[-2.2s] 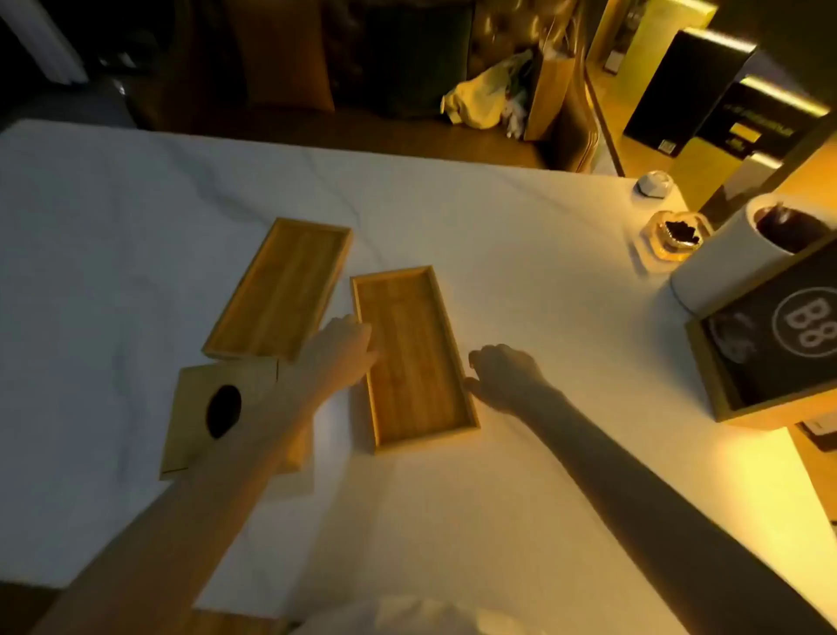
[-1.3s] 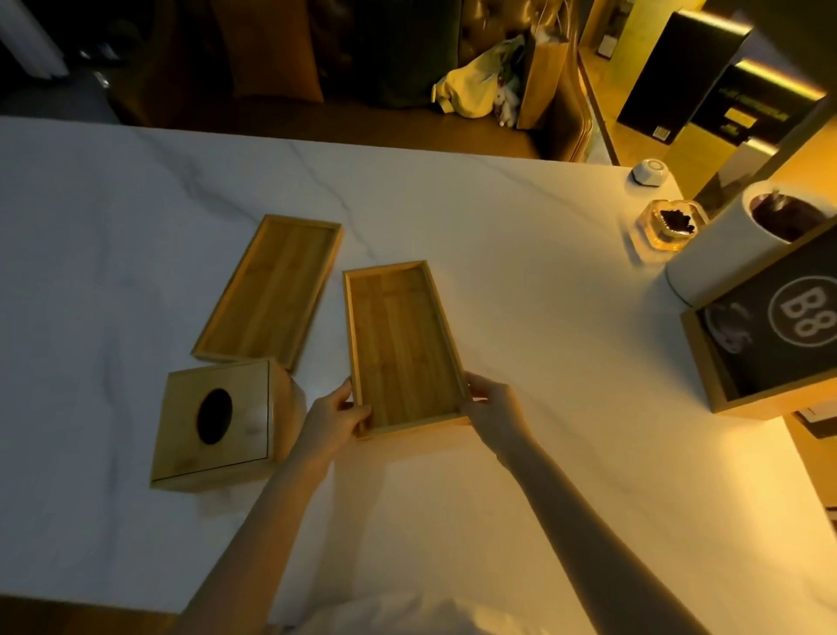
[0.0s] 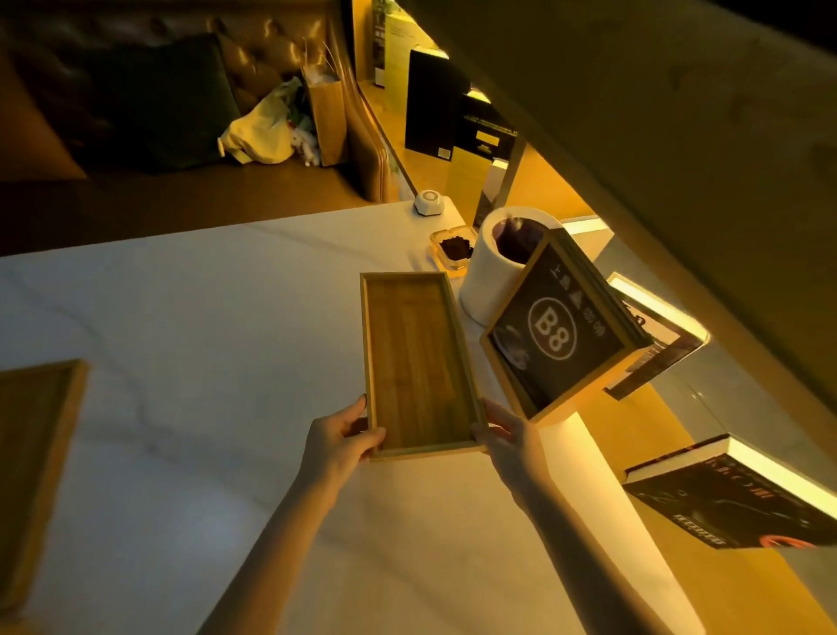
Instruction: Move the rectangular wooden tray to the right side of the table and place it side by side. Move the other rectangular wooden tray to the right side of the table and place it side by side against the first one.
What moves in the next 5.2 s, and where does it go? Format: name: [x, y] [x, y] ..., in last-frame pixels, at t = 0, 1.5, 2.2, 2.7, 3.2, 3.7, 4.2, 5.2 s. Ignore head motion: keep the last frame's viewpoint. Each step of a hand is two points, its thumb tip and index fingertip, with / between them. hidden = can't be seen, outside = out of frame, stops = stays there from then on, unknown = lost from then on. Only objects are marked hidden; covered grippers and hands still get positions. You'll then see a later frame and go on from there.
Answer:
rectangular wooden tray: [418, 361] [435, 360] [440, 361] [447, 361] stops
rectangular wooden tray: [26, 471] [26, 471] [26, 471] [26, 471] [26, 471] [26, 471] [26, 471] [72, 461]
left hand: [383, 430]/[373, 397] [409, 442]/[392, 406] [427, 458]/[409, 418] [440, 461]/[420, 419] [440, 463]/[421, 421] [438, 459]/[423, 416] [387, 444]/[382, 450] outside
right hand: [480, 420]/[468, 393] [482, 448]/[490, 418] [483, 461]/[491, 430] [498, 451]/[500, 428] [497, 458]/[502, 427] [490, 459]/[502, 421] [448, 432]/[453, 434] [11, 545]/[41, 477]

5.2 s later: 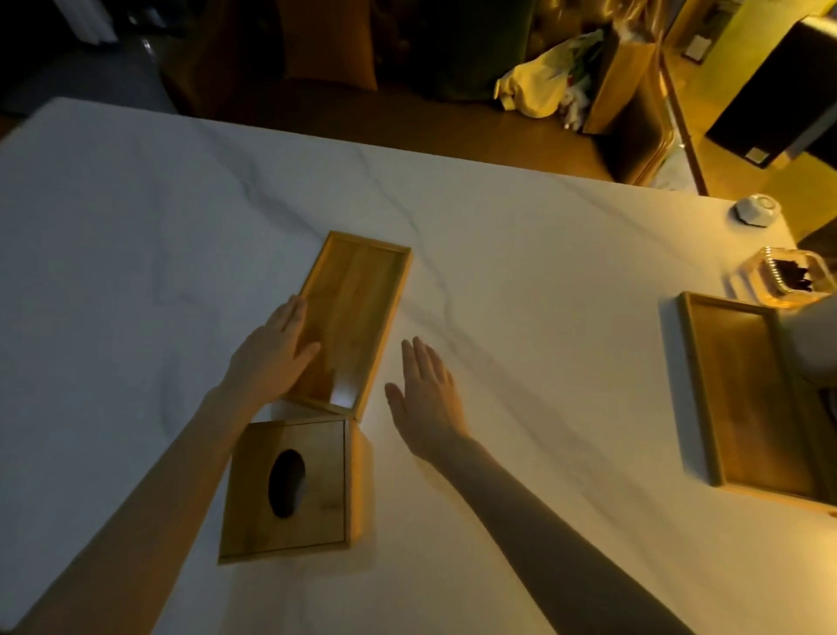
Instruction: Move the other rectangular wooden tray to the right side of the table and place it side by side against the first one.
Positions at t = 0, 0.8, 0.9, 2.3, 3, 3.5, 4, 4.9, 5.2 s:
rectangular wooden tray: [345, 322] [358, 310] [365, 305] [590, 353] [586, 363] [590, 368] [601, 366] [621, 370] [627, 372]
left hand: [318, 342]/[302, 297] [298, 333]/[303, 318] [308, 331]/[312, 314] [620, 396]/[612, 373] [599, 394]/[588, 368] [589, 406]/[580, 381] [618, 445]/[587, 406] [646, 468]/[597, 416] [656, 474]/[607, 419]
right hand: [390, 377]/[409, 335] [389, 359]/[391, 324] [407, 358]/[406, 327] [730, 462]/[727, 421] [706, 449]/[695, 417] [697, 455]/[688, 445] [656, 502]/[677, 460] [674, 501]/[683, 477] [678, 508]/[689, 480]

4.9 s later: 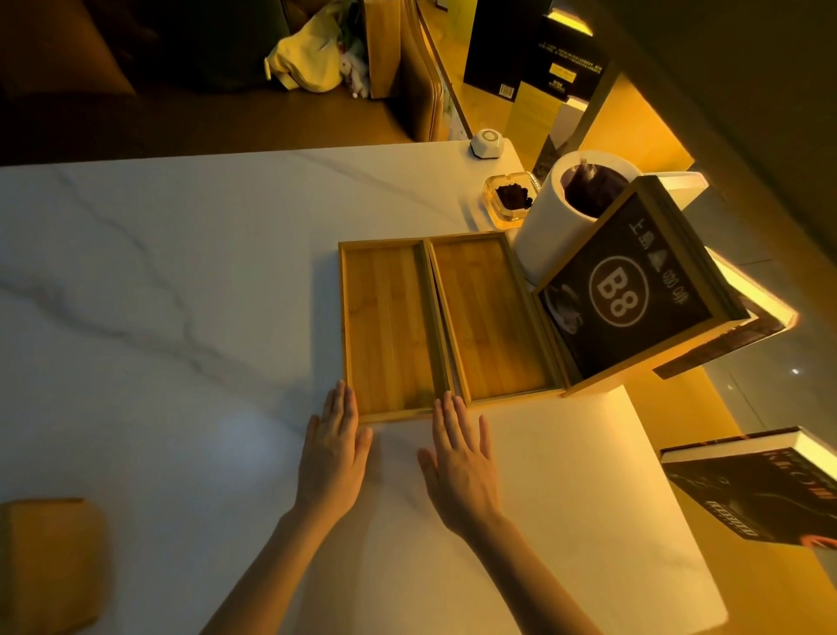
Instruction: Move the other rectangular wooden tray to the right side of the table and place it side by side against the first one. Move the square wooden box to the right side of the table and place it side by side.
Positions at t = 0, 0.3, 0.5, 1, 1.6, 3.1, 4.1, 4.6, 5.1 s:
square wooden tissue box: [50, 566] [50, 566] [50, 566] [50, 566] [50, 566] [40, 551] [345, 407] [520, 454] [552, 468]
left hand: [373, 424]/[348, 385] [381, 426]/[356, 385] [383, 425]/[358, 388] [381, 431]/[356, 385] [377, 445]/[356, 398] outside [239, 498]/[240, 525] [477, 491]/[460, 543] [524, 487]/[509, 514]
right hand: [420, 440]/[441, 411] [427, 444]/[447, 411] [428, 443]/[448, 412] [429, 438]/[445, 392] [440, 446]/[454, 398] outside/[18, 501] [319, 530]/[395, 398] [546, 521]/[602, 451] [582, 523]/[633, 468]

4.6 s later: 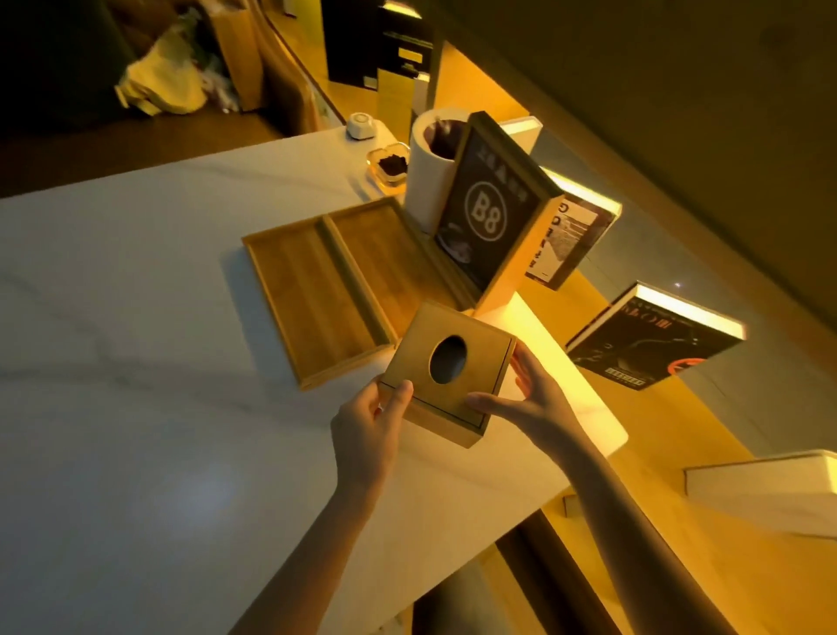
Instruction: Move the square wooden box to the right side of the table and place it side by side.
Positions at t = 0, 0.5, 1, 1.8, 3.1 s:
square wooden tissue box: [447, 367] [482, 371] [482, 371] [486, 364] [516, 327]
left hand: [407, 383]/[400, 420] [449, 378]/[442, 401] [465, 390]/[421, 350] [483, 396]/[439, 340] [507, 363]/[484, 312]
right hand: [466, 389]/[498, 329] [500, 390]/[529, 341] [525, 366]/[552, 336] [522, 382]/[541, 372] [521, 359]/[556, 328]

